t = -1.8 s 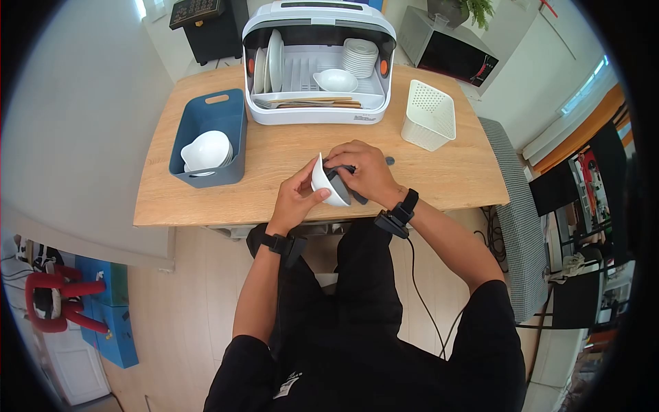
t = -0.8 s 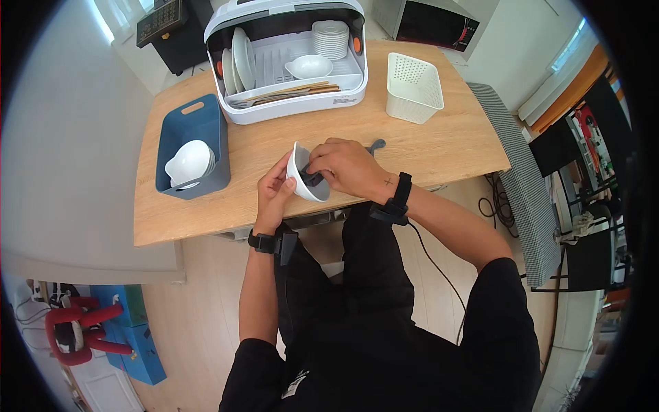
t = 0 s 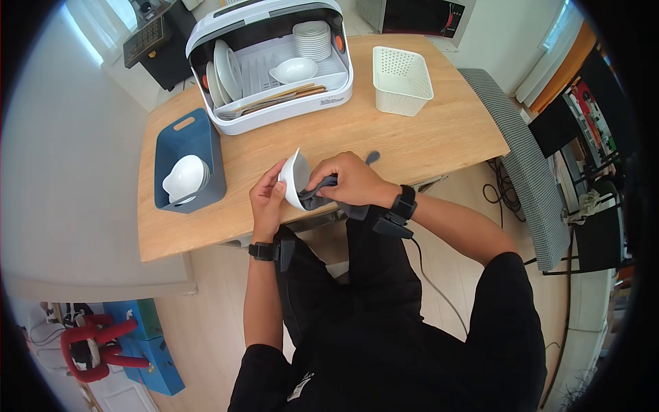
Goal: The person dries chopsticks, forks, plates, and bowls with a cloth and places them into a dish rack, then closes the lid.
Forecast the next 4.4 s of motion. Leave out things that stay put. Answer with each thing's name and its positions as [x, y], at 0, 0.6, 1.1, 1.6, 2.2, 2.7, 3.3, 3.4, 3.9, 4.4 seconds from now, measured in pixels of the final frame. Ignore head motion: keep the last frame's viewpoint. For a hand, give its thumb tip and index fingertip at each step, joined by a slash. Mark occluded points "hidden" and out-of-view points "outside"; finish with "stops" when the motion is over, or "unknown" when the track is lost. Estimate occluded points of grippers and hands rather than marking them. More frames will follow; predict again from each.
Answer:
white bowl with tab handle: [295, 180] [290, 166] [297, 162] [303, 157] [309, 151] [315, 134] [288, 63] [289, 61] [295, 65] [296, 66]
gray drying cloth: [327, 192] [455, 120] [462, 132] [464, 128] [465, 127] [467, 128] [461, 127] stops
left hand: [282, 180]/[281, 159] [294, 179]/[267, 153] [308, 186]/[270, 153] [309, 184]/[285, 155] [310, 181]/[310, 172] [306, 149]/[305, 142] [282, 77]/[276, 73] [289, 74]/[281, 70] [291, 75]/[285, 74] [285, 78]/[283, 76]
right hand: [324, 189]/[313, 185] [456, 119]/[453, 107] [454, 131]/[453, 123] stops

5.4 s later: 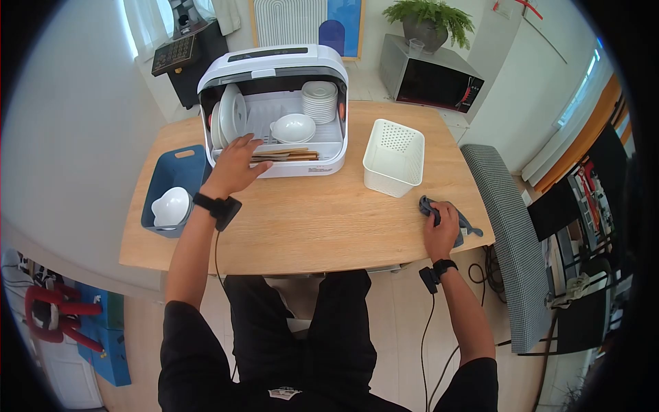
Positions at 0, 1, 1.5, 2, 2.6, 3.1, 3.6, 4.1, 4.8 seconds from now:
white bowl with tab handle: [171, 205] [171, 205] [171, 205] [175, 204] [162, 184] [226, 219] [234, 229] [232, 231] [231, 221]
gray drying cloth: [442, 214] [439, 214] [434, 213] [433, 213] [433, 213] [431, 212] [257, 207] [257, 209] [259, 224]
left hand: [266, 163]/[258, 141] [181, 216]/[152, 194] [187, 219]/[162, 201] [187, 214]/[162, 194] [173, 197]/[155, 175] [200, 222]/[226, 206] [216, 241]/[235, 210] [212, 247]/[232, 216] [224, 238]/[229, 207]
right hand: [433, 215]/[435, 206] [433, 216]/[433, 205] [432, 215]/[432, 204] [432, 215]/[433, 204] [432, 215]/[433, 204] [432, 216]/[432, 205] [276, 208]/[263, 207] [269, 212]/[259, 210] [267, 219]/[256, 213]

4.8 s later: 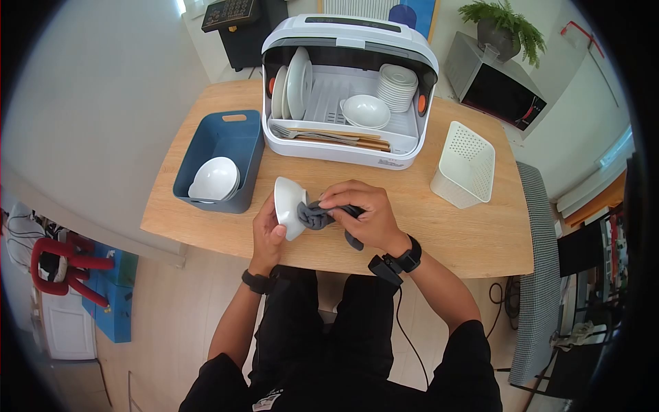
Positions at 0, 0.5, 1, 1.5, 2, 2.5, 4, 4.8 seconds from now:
white bowl with tab handle: [289, 207] [287, 212] [290, 212] [293, 211] [303, 208] [320, 219] [306, 210] [298, 227]
gray drying cloth: [324, 216] [327, 207] [328, 208] [331, 211] [338, 198] [346, 195] [339, 216] [335, 203]
left hand: [282, 228]/[285, 188] [268, 231]/[281, 194] [279, 229]/[285, 192] [283, 229]/[283, 188] [304, 234]/[283, 184] [320, 251]/[289, 186] [306, 235]/[284, 186] [291, 245]/[280, 197]
right hand: [334, 212]/[325, 204] [339, 205]/[328, 200] [337, 206]/[328, 198] [339, 211]/[329, 203] [348, 197]/[340, 191] [349, 194]/[344, 185] [340, 215]/[335, 204] [339, 203]/[333, 195]

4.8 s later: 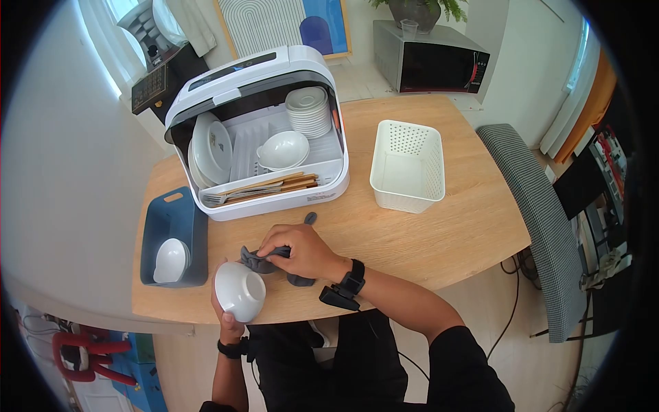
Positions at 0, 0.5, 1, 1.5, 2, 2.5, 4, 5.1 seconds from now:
white bowl with tab handle: [240, 291] [227, 282] [231, 277] [260, 289] [238, 285] [235, 277] [257, 284] [247, 281]
gray drying cloth: [267, 261] [270, 275] [270, 283] [264, 256] [273, 268] [270, 267] [272, 283] [275, 292]
left hand: [230, 313]/[223, 266] [224, 305]/[206, 259] [234, 300]/[211, 256] [268, 317]/[238, 263] [240, 312]/[219, 258] [244, 299]/[216, 256] [267, 303]/[240, 256] [259, 301]/[234, 258]
right hand: [272, 259]/[262, 254] [274, 276]/[265, 274] [273, 284]/[264, 280] [272, 254]/[263, 251] [276, 272]/[266, 271] [274, 262]/[268, 257] [259, 276]/[253, 269] [272, 297]/[254, 285]

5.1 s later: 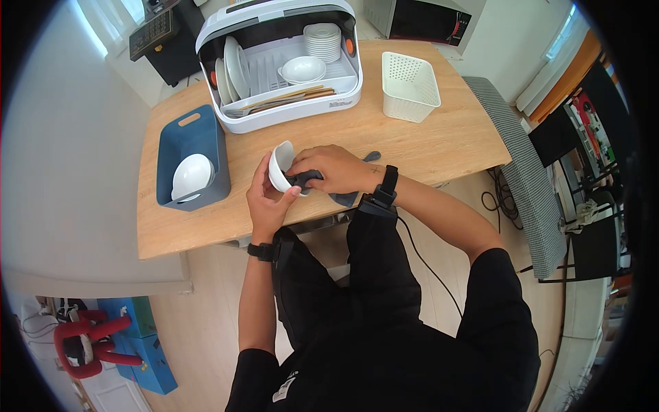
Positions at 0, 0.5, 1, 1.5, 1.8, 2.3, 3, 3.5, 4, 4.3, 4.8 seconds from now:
white bowl with tab handle: [286, 170] [293, 180] [288, 169] [297, 183] [295, 175] [284, 166] [298, 185] [289, 177] [277, 167] [285, 173] [295, 183]
gray drying cloth: [312, 180] [295, 167] [313, 176] [304, 165] [311, 177] [318, 178] [316, 159] [318, 168] [318, 182] [315, 180] [313, 170]
left hand: [301, 187]/[271, 151] [292, 189]/[276, 156] [302, 188]/[274, 152] [305, 196]/[282, 155] [305, 193]/[280, 155] [294, 184]/[268, 151] [298, 198]/[283, 159] [285, 191]/[271, 156] [284, 185]/[259, 153] [292, 189]/[270, 155] [298, 198]/[278, 157]
right hand: [309, 186]/[292, 176] [306, 170]/[297, 159] [308, 185]/[298, 172] [313, 168]/[304, 162] [321, 177]/[312, 172] [314, 185]/[308, 172] [313, 164]/[307, 150] [321, 170]/[313, 160] [310, 185]/[305, 171] [301, 178]/[296, 163] [306, 171]/[303, 158]

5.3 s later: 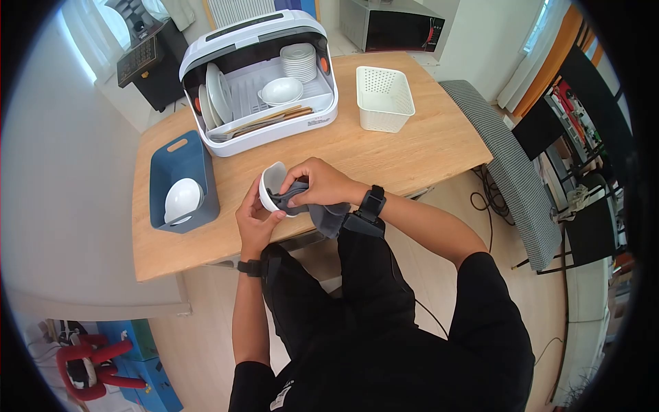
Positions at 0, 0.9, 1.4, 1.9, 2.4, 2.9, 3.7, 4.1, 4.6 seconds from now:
white bowl with tab handle: [275, 187] [254, 184] [262, 192] [253, 176] [258, 172] [263, 174] [270, 175] [284, 141] [285, 98]
gray drying cloth: [308, 203] [314, 189] [311, 179] [300, 194] [297, 206] [382, 157] [456, 141] stops
left hand: [287, 211]/[261, 174] [258, 199]/[233, 178] [235, 209]/[262, 200] [233, 201]/[264, 198] [252, 196]/[264, 193] [270, 201]/[267, 190] [280, 204]/[270, 193] [287, 169]/[277, 161] [291, 113]/[276, 114]
right hand: [295, 205]/[286, 194] [297, 182]/[296, 169] [297, 171]/[297, 158] [290, 193]/[287, 182] [283, 203]/[279, 192] [382, 153]/[382, 140] [446, 143]/[446, 136] stops

